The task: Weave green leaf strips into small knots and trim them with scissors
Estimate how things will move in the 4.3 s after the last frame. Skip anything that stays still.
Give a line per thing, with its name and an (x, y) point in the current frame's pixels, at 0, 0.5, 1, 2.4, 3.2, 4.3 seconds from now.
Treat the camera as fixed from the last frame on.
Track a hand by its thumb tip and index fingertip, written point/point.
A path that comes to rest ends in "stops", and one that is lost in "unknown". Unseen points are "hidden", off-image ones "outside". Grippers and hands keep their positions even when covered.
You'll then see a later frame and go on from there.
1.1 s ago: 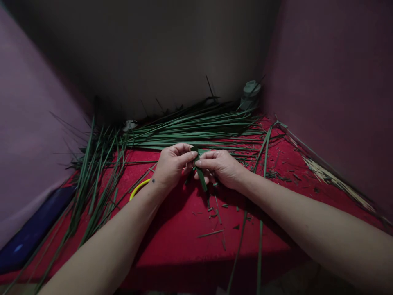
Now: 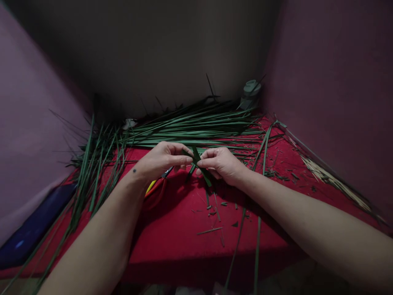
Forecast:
green leaf strip woven into a knot: (198, 161) (196, 162) (204, 148) (205, 148) (204, 152) (208, 151)
left hand: (193, 161)/(194, 159) (193, 165)/(193, 167) (192, 147)/(188, 152) (198, 153)/(199, 155) (203, 158)/(202, 157) (207, 164)/(211, 167)
right hand: (198, 164)/(203, 165) (198, 169)/(200, 169) (205, 147)/(208, 148) (202, 149)/(203, 150) (207, 145)/(211, 148) (206, 154)/(205, 154)

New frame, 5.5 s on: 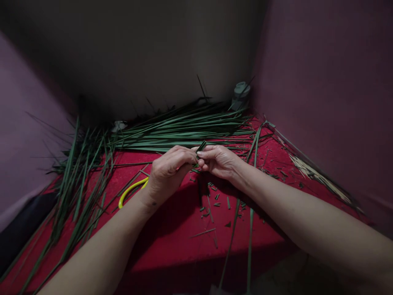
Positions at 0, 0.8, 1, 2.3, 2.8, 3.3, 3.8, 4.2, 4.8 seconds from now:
green leaf strip woven into a knot: (200, 152) (197, 153) (197, 153) (190, 156) (189, 159) (194, 158) stops
left hand: (197, 164)/(200, 168) (202, 166)/(200, 167) (198, 164)/(197, 164) (194, 162)/(188, 163) (192, 162)/(188, 163) (199, 166)/(191, 154) (197, 163)/(190, 154) (198, 162)/(195, 167) (197, 161)/(191, 167)
right hand: (197, 155)/(197, 152) (199, 146)/(199, 149) (197, 147)/(198, 150) (192, 156)/(191, 168) (188, 162)/(191, 167) (194, 150)/(197, 161) (193, 152)/(195, 161) (194, 150)/(198, 161) (192, 155)/(201, 161)

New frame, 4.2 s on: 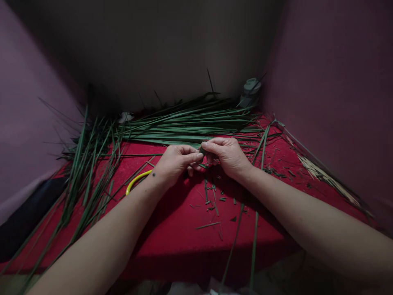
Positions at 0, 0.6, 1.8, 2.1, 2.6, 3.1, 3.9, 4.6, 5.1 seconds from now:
left hand: (206, 156)/(202, 160) (205, 154)/(199, 160) (206, 157)/(204, 160) (206, 156)/(204, 160) (198, 151)/(194, 156) (198, 151)/(196, 157) (198, 154)/(196, 157) (200, 146)/(197, 157) (206, 159)/(202, 166)
right hand: (203, 144)/(206, 155) (200, 148)/(209, 155) (202, 147)/(210, 150) (203, 147)/(211, 149) (205, 144)/(209, 145) (199, 153)/(200, 156) (199, 155)/(200, 158) (202, 149)/(205, 150) (201, 149)/(203, 149)

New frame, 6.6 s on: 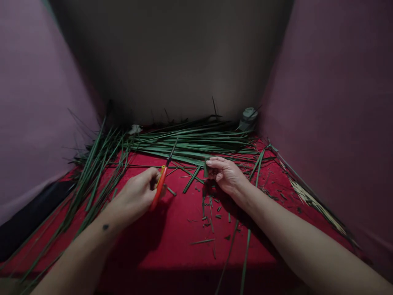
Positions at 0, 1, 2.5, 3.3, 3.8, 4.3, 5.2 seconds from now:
scissors with yellow and orange handles: (162, 176) (193, 178) (191, 183) (157, 181) (147, 185) stops
green leaf strip woven into a knot: (206, 169) (211, 166) (207, 169) (202, 179) (198, 174) stops
left hand: (164, 188)/(157, 190) (189, 187)/(186, 190) (186, 195)/(185, 195) (161, 177)/(154, 183) (195, 163)/(192, 169) (197, 165)/(190, 171) (200, 168)/(192, 174)
right hand: (207, 164)/(210, 161) (213, 162)/(216, 160) (209, 163)/(212, 162) (199, 173)/(201, 172) (197, 176)/(199, 176) (197, 177)/(199, 179) (200, 169)/(201, 176)

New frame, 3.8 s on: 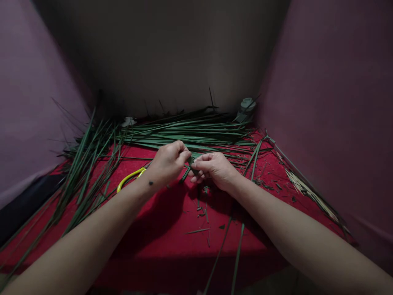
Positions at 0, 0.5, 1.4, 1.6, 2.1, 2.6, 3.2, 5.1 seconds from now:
scissors with yellow and orange handles: (134, 176) (134, 176) (134, 176) (134, 176) (134, 176) (134, 176) (134, 176) (161, 182)
green leaf strip woven into a knot: (193, 165) (191, 163) (193, 166) (194, 166) (195, 166) (194, 165) (196, 158) (200, 154)
left hand: (189, 153)/(186, 160) (191, 155)/(184, 161) (194, 158)/(187, 165) (196, 161)/(190, 167) (196, 162)/(191, 167) (195, 159)/(191, 167) (193, 160)/(188, 165) (165, 191)/(160, 194)
right hand: (192, 166)/(193, 166) (192, 168)/(194, 170) (194, 160)/(196, 166) (194, 168)/(197, 170) (195, 167)/(198, 169) (193, 165)/(198, 168) (200, 156)/(205, 157) (201, 152)/(204, 152)

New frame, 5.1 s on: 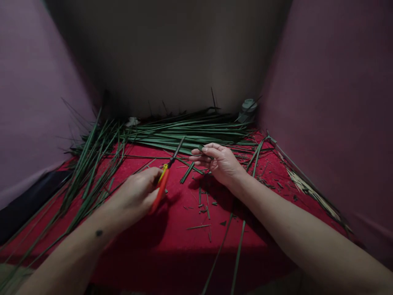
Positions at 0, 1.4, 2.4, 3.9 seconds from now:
scissors with yellow and orange handles: (164, 175) (183, 177) (125, 176) (125, 176)
green leaf strip woven into a knot: (202, 152) (202, 153) (225, 167) hidden
short green leaf strip: (187, 172) (187, 172) (187, 172) (192, 162)
left hand: (167, 187)/(162, 189) (179, 189)/(176, 192) unknown
right hand: (202, 149)/(206, 149) (201, 152)/(205, 152) (226, 169)/(227, 169) (194, 155)/(199, 158)

